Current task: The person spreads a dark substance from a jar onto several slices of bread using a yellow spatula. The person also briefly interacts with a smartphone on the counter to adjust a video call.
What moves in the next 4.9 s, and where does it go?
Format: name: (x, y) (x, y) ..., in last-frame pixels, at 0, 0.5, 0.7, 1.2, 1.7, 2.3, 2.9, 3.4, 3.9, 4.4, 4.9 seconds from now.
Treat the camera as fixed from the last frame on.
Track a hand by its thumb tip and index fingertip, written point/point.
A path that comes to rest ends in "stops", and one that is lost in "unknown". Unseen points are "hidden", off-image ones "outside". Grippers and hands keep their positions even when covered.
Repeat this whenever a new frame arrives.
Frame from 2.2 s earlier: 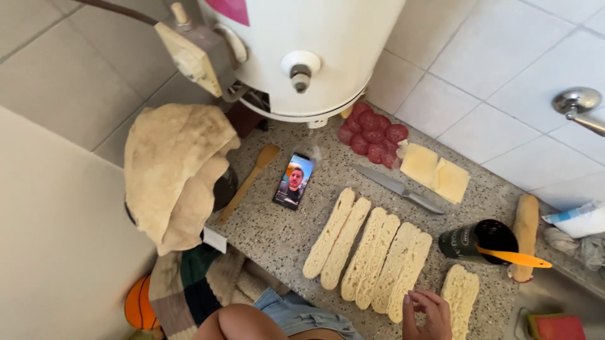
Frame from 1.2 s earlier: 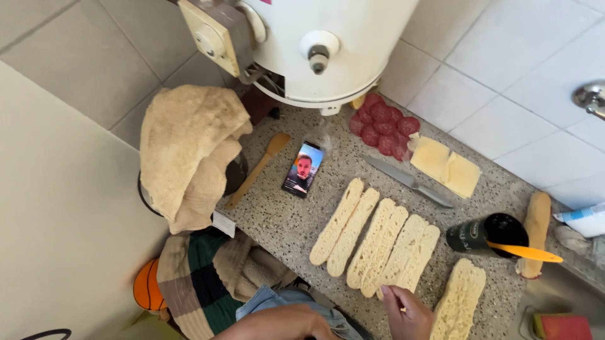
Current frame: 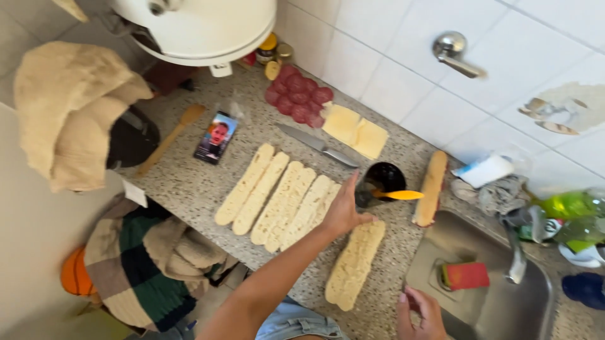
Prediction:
dark green cylindrical jar: (378, 185) (385, 190) (383, 211) (352, 251) (328, 255) (302, 260) (297, 259) (297, 261) (299, 260) (306, 259) (326, 273)
orange-yellow spatula: (395, 195) (404, 203) (399, 226) (382, 270) (399, 293) (388, 296) (387, 292) (390, 291) (377, 290) (378, 329) (401, 324)
left hand: (378, 218)/(358, 171) (397, 211)/(385, 178) (381, 229)/(373, 190) (344, 263)/(336, 226) (319, 273)/(312, 234) (291, 283)/(284, 240) (286, 284)/(278, 241) (285, 286)/(278, 242) (286, 286)/(279, 242) (293, 284)/(286, 239) (310, 287)/(313, 249)
right hand: (402, 295)/(407, 286) (417, 285)/(418, 275) (415, 267)/(436, 247) (399, 285)/(395, 273) (438, 315)/(430, 307) (413, 316)/(411, 309) (414, 310)/(412, 300) (417, 305)/(414, 297) (404, 324)/(396, 313) outside outside

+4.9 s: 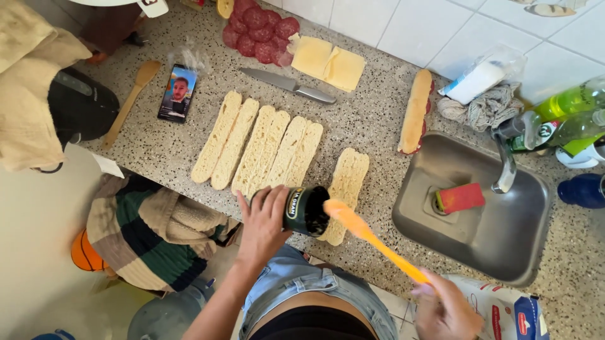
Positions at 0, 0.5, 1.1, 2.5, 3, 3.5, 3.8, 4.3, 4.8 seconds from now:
dark green cylindrical jar: (304, 211) (317, 223) (288, 211) (278, 205) (278, 206) (281, 207) (278, 208) (278, 208) (284, 205)
orange-yellow spatula: (380, 246) (347, 237) (376, 244) (363, 223) (365, 239) (362, 233) (358, 216) (344, 239) (354, 251)
left hand: (292, 227)/(286, 189) (307, 238)/(303, 200) (274, 232)/(266, 195) (270, 232)/(254, 191) (269, 232)/(254, 193) (269, 232)/(256, 193) (268, 234)/(255, 194) (269, 233)/(254, 195) (274, 231)/(260, 191)
right hand: (424, 286)/(419, 265) (373, 246)/(367, 237) (408, 259)/(401, 251) (390, 236)/(387, 227) (393, 249)/(388, 242) (391, 238)/(383, 237) (380, 230)/(377, 224) (358, 273)/(353, 264) (372, 284)/(365, 271)

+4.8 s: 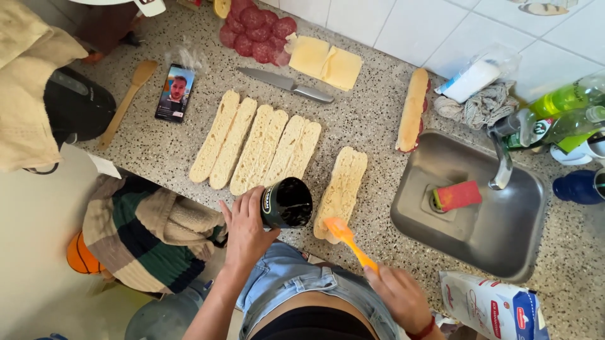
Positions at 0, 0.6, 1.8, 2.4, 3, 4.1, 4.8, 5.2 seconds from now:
dark green cylindrical jar: (285, 203) (294, 204) (296, 211) (296, 210) (295, 210) stops
orange-yellow spatula: (355, 249) (376, 239) (386, 246) (377, 249) (374, 250) (377, 236) (361, 262) (357, 265)
left hand: (276, 230)/(262, 190) (282, 225)/(272, 188) (278, 233)/(275, 195) (280, 232)/(274, 193) stops
right hand: (374, 282)/(367, 269) (420, 287)/(416, 266) (423, 256)/(415, 250) (412, 259)/(403, 252) (409, 262)/(402, 256) (410, 248)/(403, 243) (386, 295)/(377, 282) (385, 304)/(374, 289)

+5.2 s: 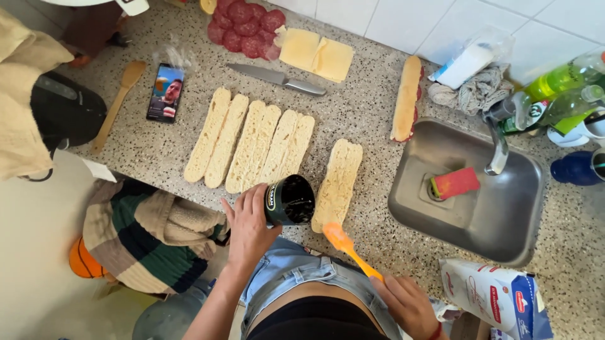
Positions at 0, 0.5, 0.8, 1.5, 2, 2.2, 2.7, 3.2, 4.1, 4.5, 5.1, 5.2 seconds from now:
dark green cylindrical jar: (289, 200) (288, 200) (289, 200) (289, 200) (288, 201) (286, 200) (287, 201) (286, 202) (319, 217) (288, 204) (280, 201) (277, 202)
orange-yellow spatula: (355, 256) (355, 255) (365, 238) (371, 244) (362, 245) (361, 241) (367, 245) (376, 238) (339, 226) (381, 216) (383, 192) (381, 199)
left hand: (277, 226)/(265, 187) (276, 224)/(264, 185) (276, 226)/(264, 187) (277, 225)/(264, 186) (276, 226)/(263, 187) (276, 226)/(262, 187) (277, 227)/(262, 188) (275, 227)/(262, 188) (304, 236)/(303, 195) (274, 225)/(266, 188) (266, 231)/(254, 187) (263, 231)/(250, 187)
right hand: (384, 293)/(373, 279) (383, 290)/(373, 276) (398, 264)/(392, 260) (408, 256)/(400, 250) (393, 259)/(387, 253) (393, 260)/(387, 254) (400, 261)/(394, 255) (413, 252)/(408, 244) (360, 225)/(352, 219) (426, 228)/(418, 220) (416, 204)/(412, 199) (415, 209)/(410, 204)

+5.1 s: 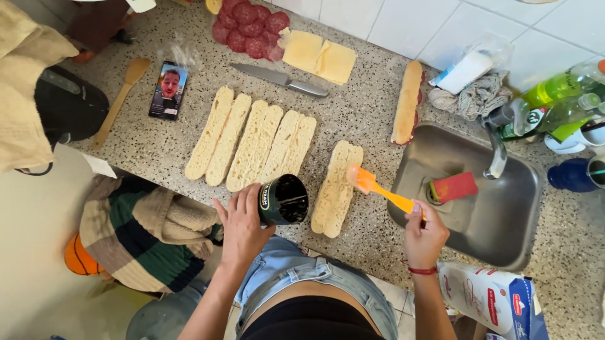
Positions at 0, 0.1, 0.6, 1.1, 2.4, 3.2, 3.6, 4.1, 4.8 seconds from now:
dark green cylindrical jar: (283, 200) (280, 201) (280, 198) (277, 200) (284, 196) (290, 195) (284, 200) (298, 204) (309, 191)
orange-yellow spatula: (386, 194) (384, 200) (381, 182) (383, 197) (367, 214) (366, 237) (376, 213) (366, 215) (370, 200)
left hand: (268, 230)/(258, 185) (265, 229)/(254, 185) (267, 227)/(256, 183) (267, 225)/(253, 187) (274, 221)/(261, 183) (278, 220)/(266, 181) (274, 224)/(260, 186) (284, 225)/(276, 188) (296, 211)/(290, 173)
right hand: (418, 206)/(414, 200) (417, 211)/(412, 205) (412, 192)/(408, 187) (417, 206)/(410, 202) (383, 237)/(382, 232) (408, 256)/(390, 251) (414, 225)/(406, 218) (420, 234)/(408, 225) (414, 212)/(407, 204)

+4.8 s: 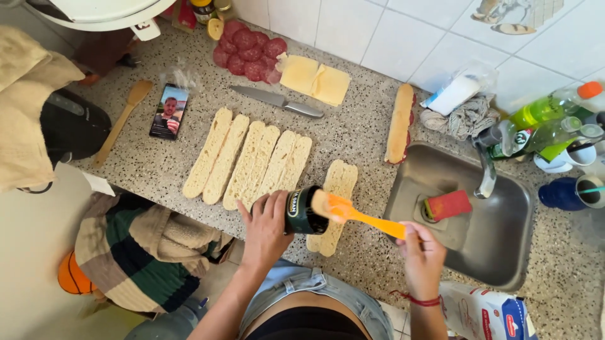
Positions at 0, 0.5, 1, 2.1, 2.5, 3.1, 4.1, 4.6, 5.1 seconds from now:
dark green cylindrical jar: (304, 210) (292, 209) (287, 210) (283, 211) (284, 210) (295, 207) (294, 205) (285, 206) (282, 204)
orange-yellow spatula: (364, 218) (375, 192) (367, 192) (346, 217) (359, 218) (346, 227) (379, 211) (369, 191) (360, 218)
left hand: (291, 229)/(285, 192) (275, 236)/(269, 194) (271, 237)/(262, 196) (272, 236)/(259, 198) (272, 234)/(261, 196) (284, 226)/(276, 191) (280, 224)/(273, 189) (269, 233)/(261, 191) (270, 230)/(258, 191)
right hand: (407, 230)/(400, 223) (410, 202)/(404, 197) (398, 201)/(393, 198) (365, 244)/(359, 238) (389, 243)/(379, 238) (405, 263)/(384, 247) (420, 222)/(414, 216) (401, 204)/(397, 199) (395, 220)/(389, 217)

